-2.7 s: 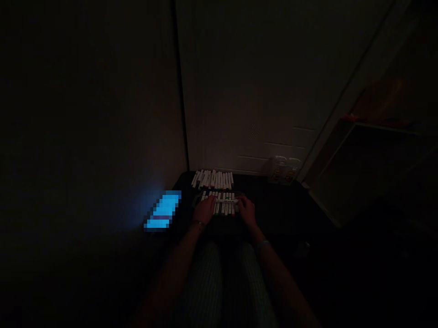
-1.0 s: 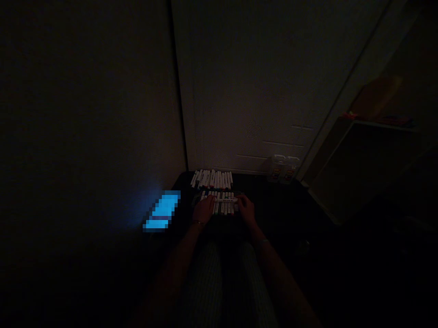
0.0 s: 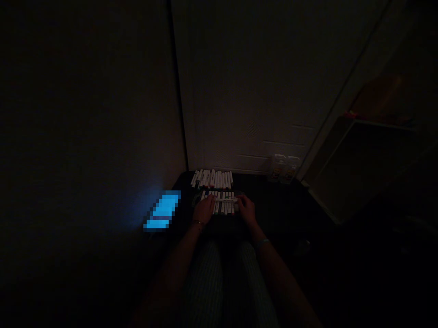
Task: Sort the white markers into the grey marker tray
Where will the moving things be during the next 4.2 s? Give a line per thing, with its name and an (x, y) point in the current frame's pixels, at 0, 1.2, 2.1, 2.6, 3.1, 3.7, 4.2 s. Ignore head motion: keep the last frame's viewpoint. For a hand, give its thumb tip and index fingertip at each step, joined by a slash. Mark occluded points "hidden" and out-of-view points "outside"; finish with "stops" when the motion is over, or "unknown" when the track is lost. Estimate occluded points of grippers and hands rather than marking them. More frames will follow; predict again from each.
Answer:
right hand: (240, 200)/(237, 198) (239, 201)/(236, 199) (239, 201)/(236, 198) (239, 201)/(236, 198) (240, 201)/(236, 198) (229, 205)/(229, 202) (226, 194)/(227, 192)

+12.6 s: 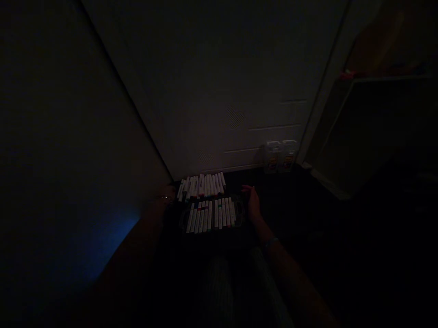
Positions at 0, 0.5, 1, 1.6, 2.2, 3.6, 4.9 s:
white marker: (181, 188) (180, 188) (175, 185) (228, 198) (228, 209) hidden (219, 205)
left hand: (177, 194)/(178, 193) (180, 196)/(177, 198) (175, 192)/(172, 196) (215, 205)/(220, 207) (223, 214)/(226, 208) (224, 227)/(221, 210) (209, 210)/(210, 207)
right hand: (256, 188)/(245, 187) (256, 188)/(244, 188) (253, 188)/(242, 189) (246, 191)/(238, 194) (244, 192)/(239, 198) unknown

